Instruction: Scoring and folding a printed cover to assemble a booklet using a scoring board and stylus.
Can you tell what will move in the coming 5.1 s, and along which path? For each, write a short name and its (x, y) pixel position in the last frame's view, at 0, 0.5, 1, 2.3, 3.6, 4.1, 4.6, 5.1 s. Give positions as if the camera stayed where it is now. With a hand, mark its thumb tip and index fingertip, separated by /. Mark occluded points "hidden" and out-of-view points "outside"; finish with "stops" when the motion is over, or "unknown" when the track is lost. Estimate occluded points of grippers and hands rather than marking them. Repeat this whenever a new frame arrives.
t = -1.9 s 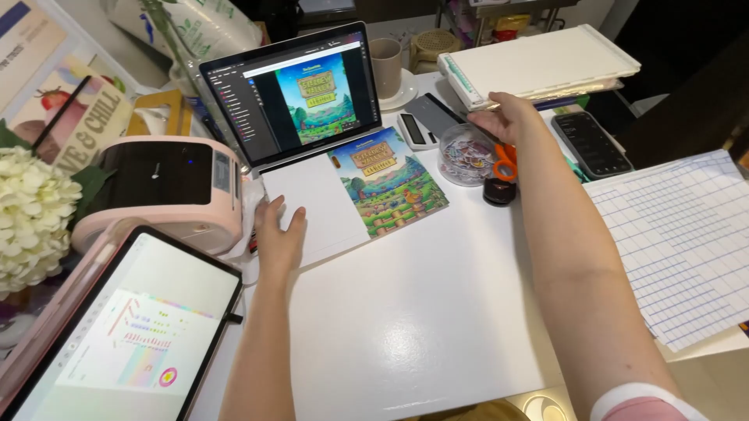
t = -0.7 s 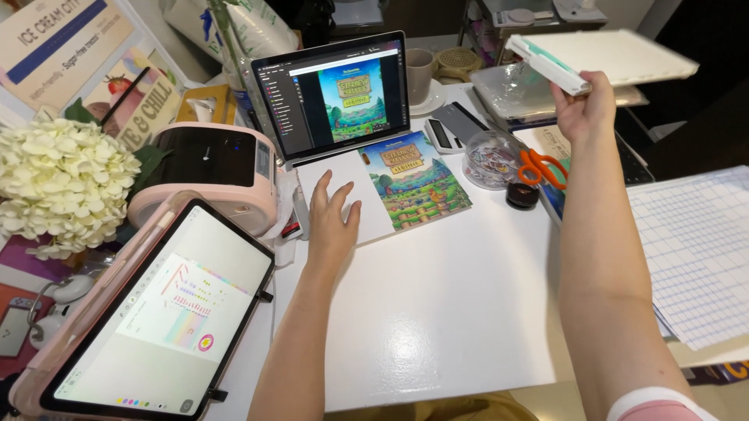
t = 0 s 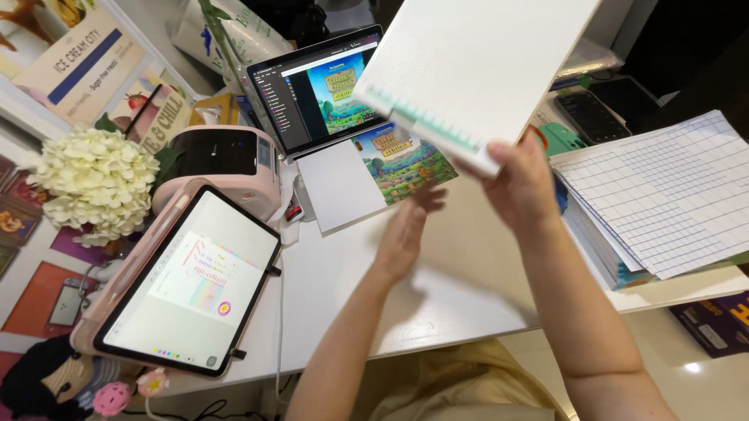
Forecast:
white folding scoring board: (480, 64) (384, 164) (430, 253) (432, 373) (464, 331) (454, 302) (434, 289) (437, 290)
mint green scoring stylus: (431, 124) (335, 289) (335, 347) hidden (450, 211) (437, 192) (430, 183) (430, 185)
left hand: (420, 208)/(436, 180) (315, 255)/(315, 232) (337, 330)/(323, 267) outside (341, 313)/(316, 291) (340, 279)/(315, 273) (333, 269)/(310, 262) (309, 239)/(302, 238)
right hand: (484, 144)/(491, 114) (395, 309)/(393, 288) (389, 187)/(422, 183) outside (511, 263)/(505, 237) (492, 232)/(492, 219) (477, 222)/(483, 208) (465, 213)/(475, 199)

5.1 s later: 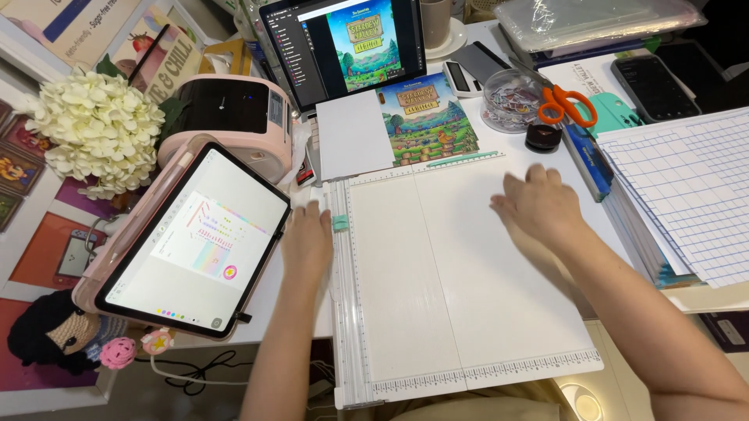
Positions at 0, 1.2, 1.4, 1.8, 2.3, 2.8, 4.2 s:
white folding scoring board: (451, 275) (451, 275) (451, 275) (451, 275) (451, 275) (451, 275) (462, 253)
mint green scoring stylus: (462, 159) (462, 159) (462, 159) (462, 159) (462, 159) (462, 159) (478, 142)
printed Stardew Valley cover sheet: (392, 126) (387, 116) (386, 120) (386, 117) (382, 119) (383, 114) (388, 112)
left hand: (324, 210)/(316, 207) (320, 178)/(313, 159) (326, 180)/(314, 165) (321, 190)/(321, 174) (315, 189)/(317, 175) (317, 181)/(320, 176) (386, 380)/(396, 324)
right hand: (499, 195)/(511, 179) (464, 120)/(465, 111) (456, 118)/(460, 104) (464, 149)/(466, 82) (454, 140)/(456, 87) (453, 131)/(459, 82) (504, 175)/(512, 168)

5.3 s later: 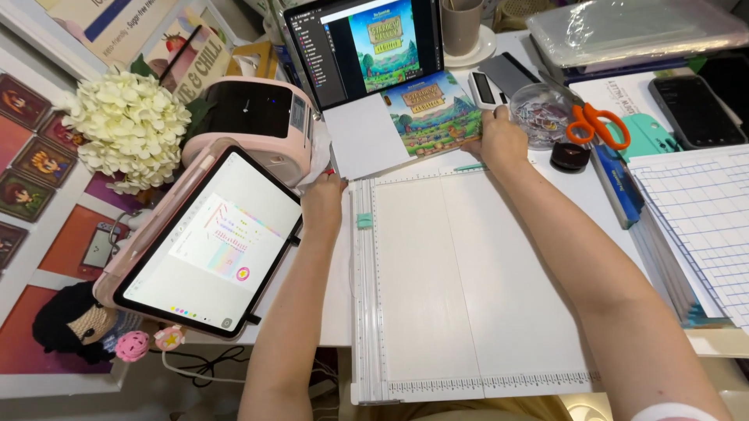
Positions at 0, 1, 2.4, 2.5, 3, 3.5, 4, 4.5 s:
white folding scoring board: (466, 281) (466, 281) (466, 281) (466, 281) (469, 257) (470, 254) (478, 282) (469, 314)
mint green scoring stylus: (473, 166) (473, 166) (473, 166) (473, 166) (493, 147) (491, 147) (464, 185) (425, 217)
left hand: (343, 185)/(334, 189) (344, 180)/(335, 185) (399, 399)/(395, 296) outside/(391, 322) (398, 381)/(395, 323) (378, 373)/(395, 327) (442, 419)/outside outside
right hand: (463, 149)/(487, 123) (462, 146)/(485, 123) (519, 272)/(526, 221) (560, 371)/(540, 274) (607, 368)/(574, 297) (606, 368)/(569, 300) (664, 369)/(614, 338) (574, 378)/(592, 334)

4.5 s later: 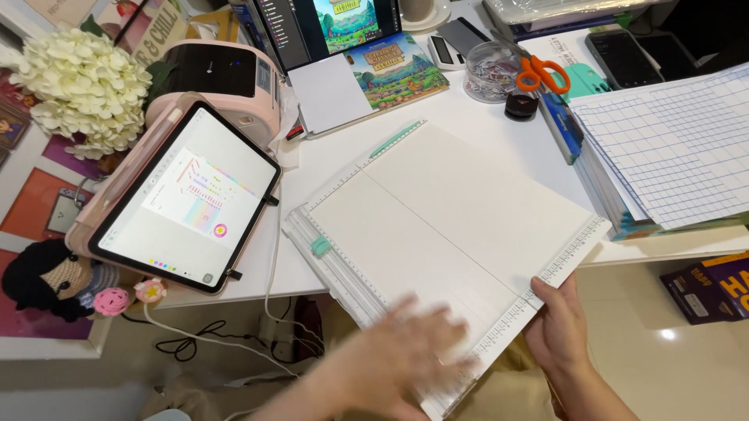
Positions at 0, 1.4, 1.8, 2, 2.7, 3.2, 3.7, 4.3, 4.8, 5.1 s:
white folding scoring board: (442, 246) (426, 202) (430, 225) (428, 227) (427, 217) (428, 213) (429, 204) (437, 202) stops
mint green scoring stylus: (396, 139) (319, 282) (365, 317) (375, 318) (387, 306) (393, 306) (392, 298) stops
left hand: outside/(476, 364) (347, 296)/(359, 265) (402, 313)/(433, 295) (429, 309)/(448, 287) (459, 308)/(428, 335) (460, 310)/(444, 285) (366, 307)/(355, 287) (366, 294)/(372, 301) (333, 284)/(323, 304) (354, 144)/(355, 135)
right hand: (535, 282)/(549, 246) (455, 62)/(473, 65) (400, 113)/(406, 115) (382, 118)/(396, 120) (386, 124)/(385, 111) (502, 245)/(479, 196) (522, 287)/(502, 243) (517, 285)/(510, 257) (526, 285)/(517, 229) (520, 234)/(511, 197)

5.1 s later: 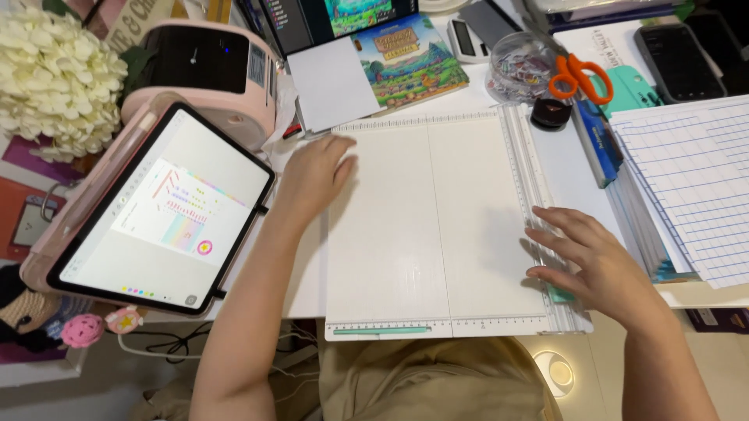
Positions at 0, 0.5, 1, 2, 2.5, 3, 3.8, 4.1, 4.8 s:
printed Stardew Valley cover sheet: (372, 72) (376, 66) (416, 85) (449, 211) (421, 222) (423, 224) (417, 212) (420, 212) (447, 236)
left hand: (351, 159)/(352, 147) (332, 124)/(352, 104) (328, 100)/(334, 91) (438, 344)/(442, 320) (405, 301)/(408, 288) (400, 268)/(401, 235) (337, 193)/(282, 155) (335, 190)/(299, 150) (366, 212)/(357, 182)
right hand: (534, 276)/(527, 233) (555, 249)/(539, 228) (568, 239)/(563, 223) (542, 190)/(534, 142) (421, 140)/(402, 126) (539, 170)/(545, 160) (532, 183)/(542, 151) (527, 183)/(544, 142) (523, 189)/(537, 149)

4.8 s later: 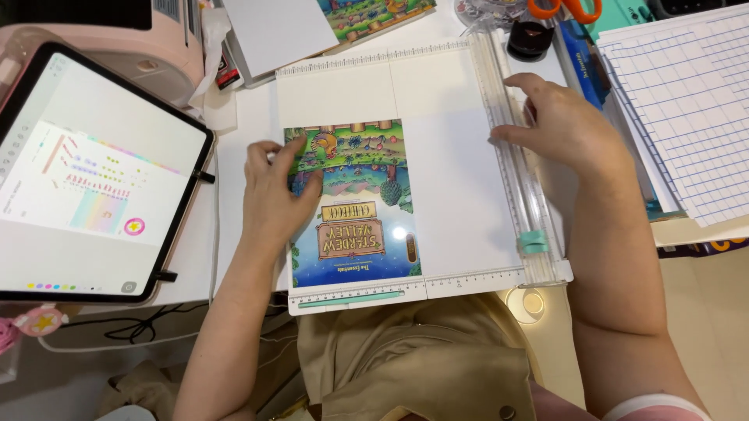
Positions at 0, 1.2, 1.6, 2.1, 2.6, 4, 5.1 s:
mint green scoring stylus: (351, 299) (351, 299) (351, 299) (351, 299) (342, 295) (506, 262) (494, 269)
left hand: (317, 173)/(303, 138) (318, 278)/(326, 230) (317, 278)/(323, 230) (323, 279)/(318, 221) (318, 272)/(312, 208) (316, 270)/(312, 205) (396, 257)/(440, 172)
right hand: (495, 134)/(511, 84) (439, 297)/(423, 265) (387, 320)/(375, 290) (401, 291)/(394, 287) (389, 296)/(392, 313) (498, 263)/(462, 239) (456, 256)/(450, 238)

